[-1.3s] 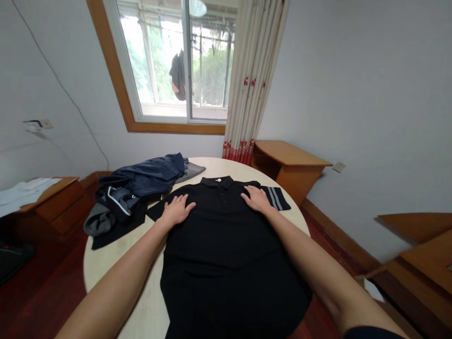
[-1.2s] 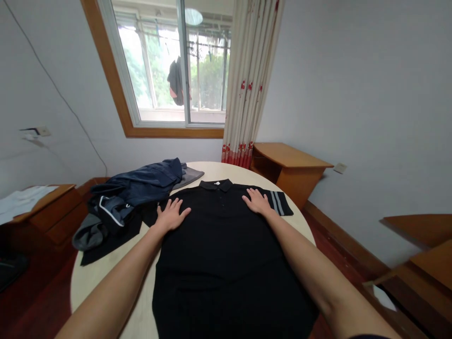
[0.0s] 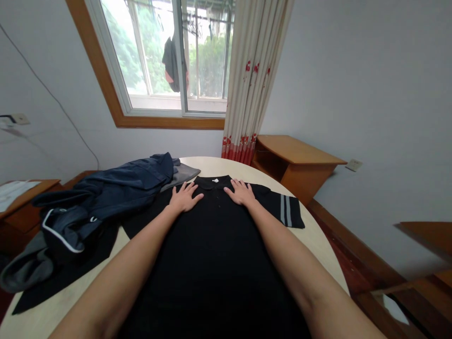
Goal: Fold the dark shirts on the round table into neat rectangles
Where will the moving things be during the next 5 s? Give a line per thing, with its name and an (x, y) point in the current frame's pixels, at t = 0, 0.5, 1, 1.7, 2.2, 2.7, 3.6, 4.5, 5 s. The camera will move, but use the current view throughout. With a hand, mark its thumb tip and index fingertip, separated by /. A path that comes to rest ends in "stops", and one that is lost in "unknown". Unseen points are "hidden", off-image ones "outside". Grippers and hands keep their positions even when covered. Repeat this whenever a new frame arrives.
black polo shirt with striped sleeve: (215, 254) (213, 259) (215, 266) (213, 270) (216, 268) (226, 265) (227, 261) (219, 265) (225, 270)
left hand: (203, 194)/(197, 185) (198, 195)/(192, 188) (196, 210)/(189, 198) (191, 206)/(182, 197) (190, 207)/(183, 195) (171, 205)/(167, 195) (213, 206)/(209, 197) (193, 204)/(190, 195) (213, 208)/(211, 201)
right hand: (225, 187)/(232, 180) (226, 193)/(231, 183) (251, 198)/(258, 192) (237, 196)/(245, 188) (252, 197)/(259, 190) unknown

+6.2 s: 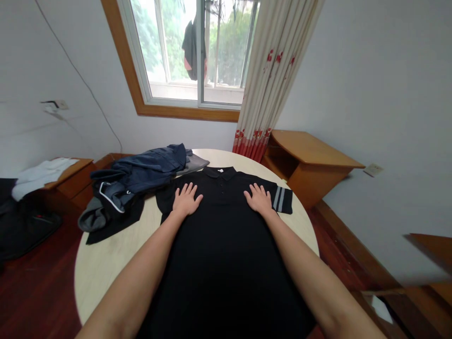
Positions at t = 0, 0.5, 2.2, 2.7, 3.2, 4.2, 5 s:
black polo shirt with striped sleeve: (222, 240) (219, 245) (214, 252) (216, 250) (215, 248) (214, 241) (213, 244)
left hand: (201, 195)/(196, 186) (200, 197)/(195, 188) (172, 197)/(163, 192) (188, 176)/(185, 176) (194, 188)/(194, 182) (203, 185)/(202, 177) (195, 197)/(190, 187)
right hand: (245, 191)/(250, 186) (246, 194)/(251, 188) (225, 197)/(225, 192) (225, 200)/(224, 196) (218, 200)/(216, 195) (207, 206)/(207, 197) (206, 204)/(206, 194)

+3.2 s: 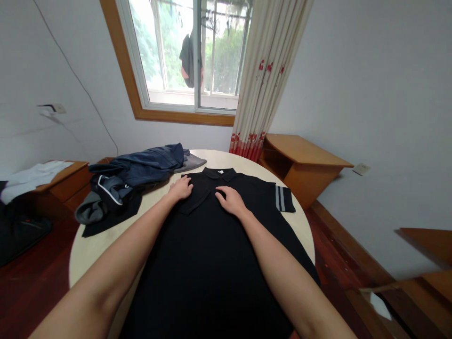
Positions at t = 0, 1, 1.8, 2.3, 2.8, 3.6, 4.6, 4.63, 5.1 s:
left hand: (192, 184)/(192, 179) (201, 181)/(200, 174) (193, 192)/(188, 184) (195, 197)/(191, 188) (198, 197)/(200, 191) (201, 201)/(197, 190) (197, 199)/(196, 191) (197, 199)/(196, 191) unknown
right hand: (216, 194)/(213, 189) (205, 200)/(205, 192) (204, 198)/(203, 190) (204, 198)/(204, 190) (204, 198)/(203, 191) (202, 199)/(199, 191) (269, 190)/(280, 186) stops

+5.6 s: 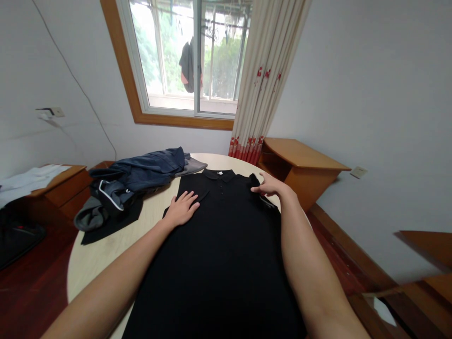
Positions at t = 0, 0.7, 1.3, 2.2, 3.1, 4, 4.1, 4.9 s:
black polo shirt with striped sleeve: (218, 244) (217, 243) (218, 243) (218, 243) (218, 241) (221, 228) (222, 228) (225, 247)
right hand: (253, 189)/(259, 174) (246, 188)/(253, 182) (233, 195)/(241, 189) (238, 189)/(243, 184) (238, 188)/(245, 183) (237, 177)/(241, 173) (234, 179)/(237, 174) (235, 219)/(238, 207)

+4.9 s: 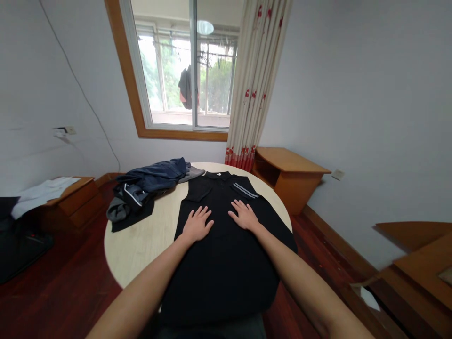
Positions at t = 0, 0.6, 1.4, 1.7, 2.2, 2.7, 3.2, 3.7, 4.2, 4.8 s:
black polo shirt with striped sleeve: (222, 234) (221, 234) (236, 225) (237, 223) (243, 219) (239, 218) (232, 209) (231, 206) (231, 211) (230, 211)
left hand: (213, 220)/(212, 212) (188, 212)/(185, 203) (190, 189)/(193, 186) (191, 188)/(196, 183) (209, 178)/(211, 176) (208, 182)/(208, 178) (201, 176)/(200, 173) (213, 205)/(210, 197) (217, 243)/(217, 238) (223, 254)/(220, 260)
right hand: (229, 211)/(231, 203) (229, 211)/(232, 204) (207, 224)/(208, 214) (210, 224)/(210, 227) (229, 230)/(222, 226) (232, 234)/(224, 231) (224, 224)/(216, 221) (210, 221)/(211, 224) (211, 224)/(218, 232) (224, 241)/(219, 236)

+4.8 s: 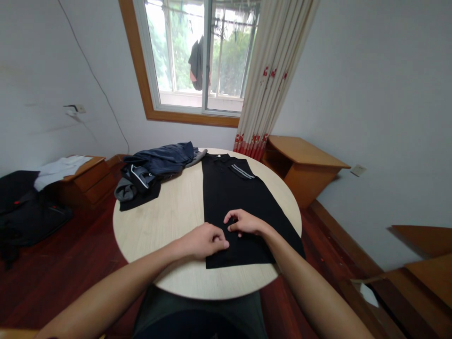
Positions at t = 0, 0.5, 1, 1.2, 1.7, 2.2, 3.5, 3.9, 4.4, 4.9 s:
black polo shirt with striped sleeve: (237, 201) (237, 199) (239, 199) (241, 197) (240, 193) (241, 190) (233, 200) (232, 200) (226, 200) (223, 201)
left hand: (228, 243)/(224, 247) (223, 210)/(221, 198) (236, 247)/(238, 223) (238, 258)/(242, 231) (235, 251)/(242, 234) (235, 246)/(241, 242) (227, 246)/(237, 230) (235, 232)/(236, 229) (247, 242)/(255, 220) (246, 241)/(253, 223)
right hand: (229, 229)/(224, 224) (231, 216)/(228, 217) (211, 197)/(209, 188) (201, 190)/(202, 181) (197, 174)/(201, 167) (199, 165)/(204, 159) (256, 194)/(261, 186) (264, 204)/(269, 197) (247, 205)/(246, 195) (240, 211)/(241, 199)

